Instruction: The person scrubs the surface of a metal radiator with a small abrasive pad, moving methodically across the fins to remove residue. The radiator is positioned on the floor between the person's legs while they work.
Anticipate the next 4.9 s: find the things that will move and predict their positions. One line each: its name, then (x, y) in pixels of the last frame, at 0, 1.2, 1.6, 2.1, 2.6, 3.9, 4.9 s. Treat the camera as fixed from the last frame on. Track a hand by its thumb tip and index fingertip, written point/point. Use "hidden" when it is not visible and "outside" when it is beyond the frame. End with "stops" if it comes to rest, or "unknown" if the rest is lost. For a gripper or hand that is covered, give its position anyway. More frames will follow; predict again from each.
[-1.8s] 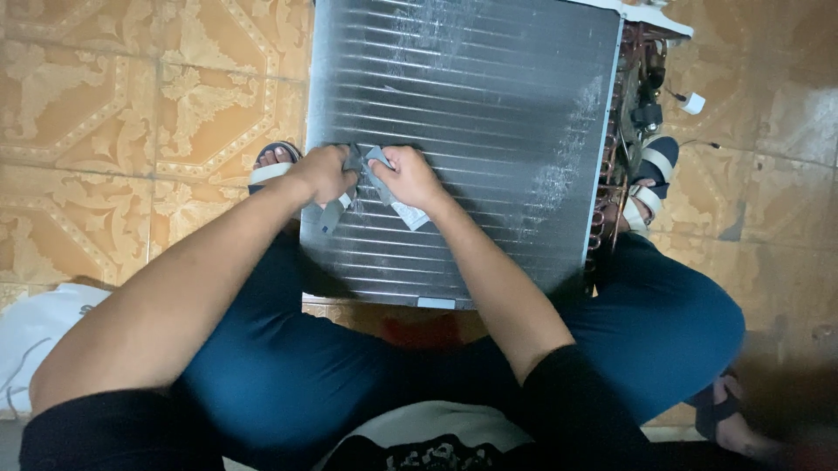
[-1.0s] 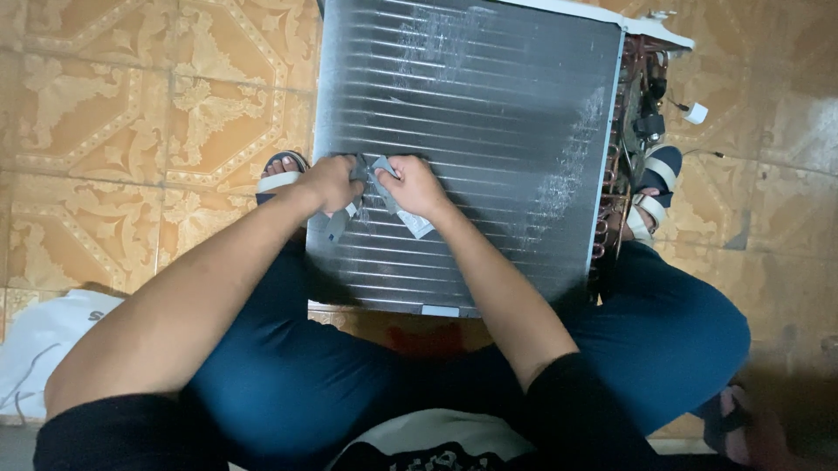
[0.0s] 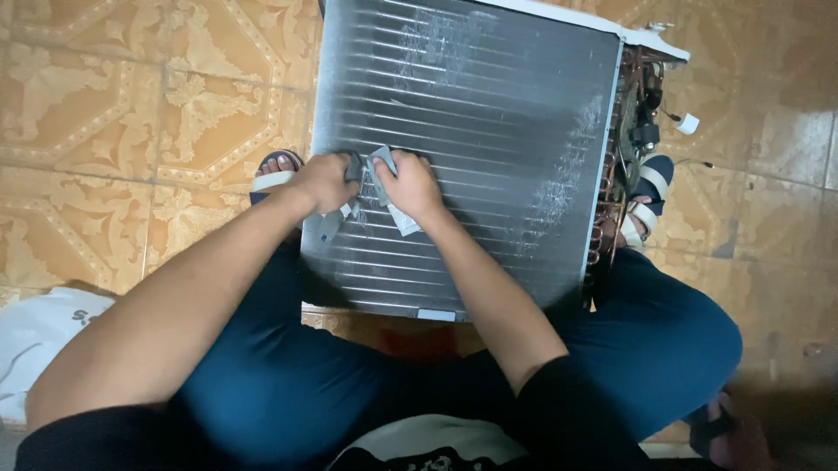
right hand: (377, 161)/(390, 177) (375, 165)/(397, 185) (377, 163)/(381, 154) (375, 169)/(372, 163) (371, 167)/(383, 177) stops

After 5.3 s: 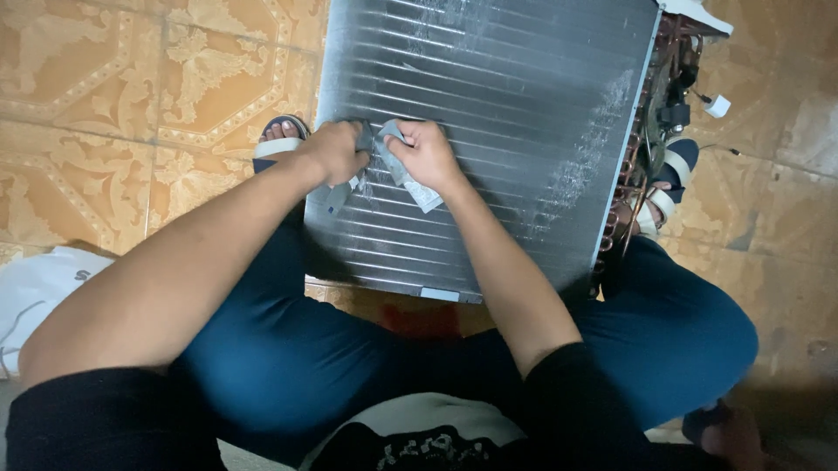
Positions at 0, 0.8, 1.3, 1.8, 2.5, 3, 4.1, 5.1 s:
folded gray abrasive pad: (407, 170) (407, 171) (401, 173) (400, 172) (395, 171) (404, 162) (402, 150) (400, 170)
right hand: (382, 142)/(391, 157) (380, 143)/(383, 154) (382, 142)/(389, 150) (387, 137)/(390, 131) (380, 132)/(384, 127) (378, 133)/(388, 120) (383, 120)/(375, 117) (382, 148)/(382, 121)

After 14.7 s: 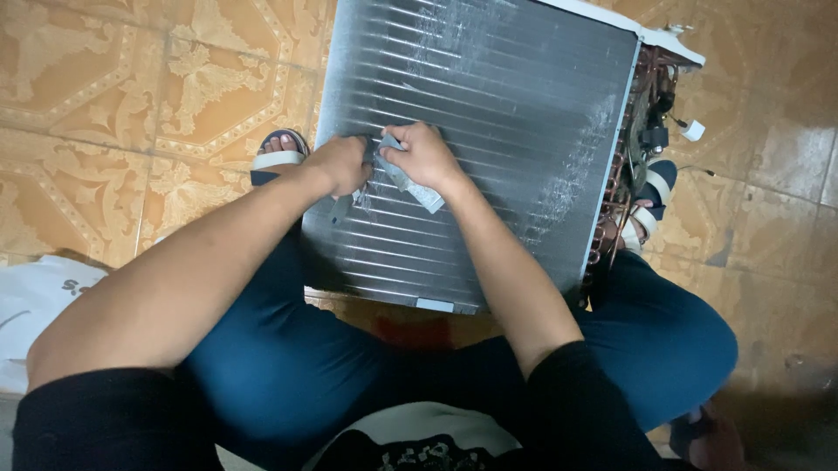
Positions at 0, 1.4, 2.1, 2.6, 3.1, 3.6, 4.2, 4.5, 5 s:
right hand: (385, 155)/(384, 133) (383, 154)/(381, 132) (379, 151)/(381, 136) (382, 144)/(394, 139) (379, 157)/(396, 170) stops

